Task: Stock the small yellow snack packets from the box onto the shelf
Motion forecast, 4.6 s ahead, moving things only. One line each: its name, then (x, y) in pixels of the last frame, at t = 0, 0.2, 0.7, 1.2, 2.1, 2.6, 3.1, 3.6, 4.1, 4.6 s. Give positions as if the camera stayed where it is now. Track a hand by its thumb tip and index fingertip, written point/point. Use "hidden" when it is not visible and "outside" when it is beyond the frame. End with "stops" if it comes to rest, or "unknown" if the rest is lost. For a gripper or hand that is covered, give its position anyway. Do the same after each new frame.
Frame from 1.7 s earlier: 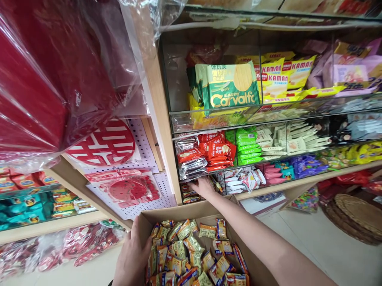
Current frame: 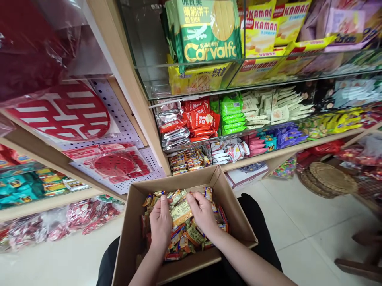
open cardboard box: (182, 226) (182, 226) (182, 226) (182, 226) (179, 213) (179, 221) (180, 229) (179, 229) (181, 238) (183, 225)
small yellow snack packets: (180, 211) (180, 210) (167, 214) (179, 222) hidden hidden hidden hidden hidden hidden
left hand: (165, 196)/(171, 201) (165, 196)/(170, 199) (162, 197)/(172, 189) (169, 203)/(176, 200) (139, 205)/(125, 197) unknown
right hand: (188, 196)/(193, 207) (191, 196)/(194, 207) (187, 214)/(187, 220) (181, 226)/(178, 212) (181, 169)/(183, 160) (176, 200)/(182, 199) (200, 231)/(193, 218) (200, 219)/(199, 215) (210, 205)/(208, 206) (205, 209)/(201, 208)

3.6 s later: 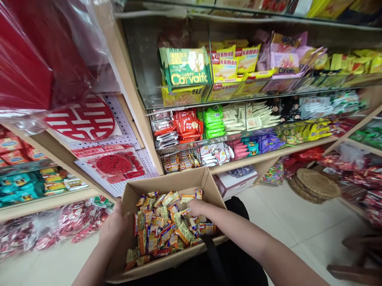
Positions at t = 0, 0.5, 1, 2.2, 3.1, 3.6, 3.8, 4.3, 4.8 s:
open cardboard box: (169, 222) (169, 227) (171, 215) (161, 218) (169, 217) (170, 213) (172, 217) (169, 221) (170, 221)
small yellow snack packets: hidden (192, 198) (188, 201) (176, 207) hidden hidden hidden hidden hidden
left hand: (129, 208)/(121, 201) (121, 216)/(113, 206) (133, 210)/(124, 198) (170, 203)/(168, 203) (137, 205)/(126, 192) (137, 205)/(126, 193) (138, 205)/(127, 193) (135, 205)/(127, 193) (134, 205)/(129, 192)
right hand: (190, 217)/(189, 213) (196, 198)/(194, 201) (191, 202)/(189, 203) (180, 210)/(179, 207) unknown

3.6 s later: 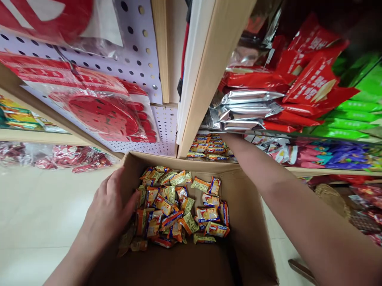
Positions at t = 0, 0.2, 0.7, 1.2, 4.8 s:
open cardboard box: (185, 218) (186, 223) (181, 228) (184, 234) (173, 196)
left hand: (138, 192)/(122, 168) (138, 191)/(123, 167) (134, 196)/(122, 171) (133, 204)/(126, 177) (124, 193)/(112, 174)

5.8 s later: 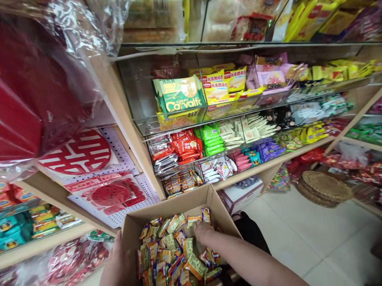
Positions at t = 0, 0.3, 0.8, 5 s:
open cardboard box: (179, 242) (175, 241) (179, 240) (180, 256)
small yellow snack packet: (193, 220) (193, 220) (186, 225) hidden
left hand: (127, 245)/(121, 231) (126, 244)/(120, 230) (140, 241)/(134, 223) (132, 254)/(122, 242)
right hand: (198, 239)/(191, 228) (200, 235)/(195, 222) (191, 229)/(187, 222) (186, 182)/(185, 179)

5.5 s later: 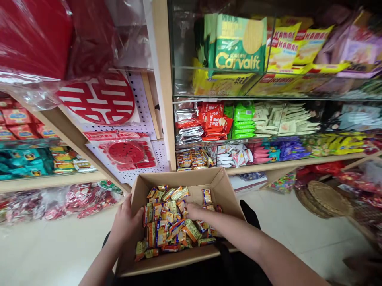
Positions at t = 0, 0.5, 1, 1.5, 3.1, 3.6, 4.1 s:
open cardboard box: (179, 220) (181, 221) (181, 221) (181, 221) (187, 217) (185, 218) (182, 219)
left hand: (142, 204)/(133, 193) (185, 199)/(183, 203) (183, 192)/(188, 197) (179, 190)/(181, 183) (142, 201)/(132, 189) unknown
right hand: (180, 216)/(189, 211) (194, 195)/(196, 198) (198, 201)/(201, 208) (195, 205)/(193, 204) unknown

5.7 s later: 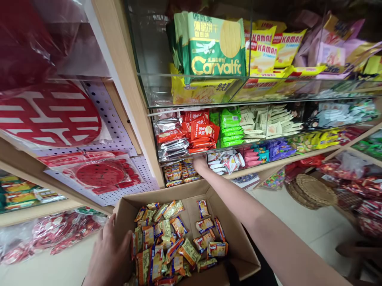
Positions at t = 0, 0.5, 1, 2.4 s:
open cardboard box: (182, 236) (183, 235) (184, 238) (174, 252)
left hand: (131, 227)/(116, 215) (132, 223)/(115, 213) (133, 224)/(115, 213) (169, 227)/(169, 236)
right hand: (192, 160)/(191, 160) (183, 158)/(182, 154) unknown

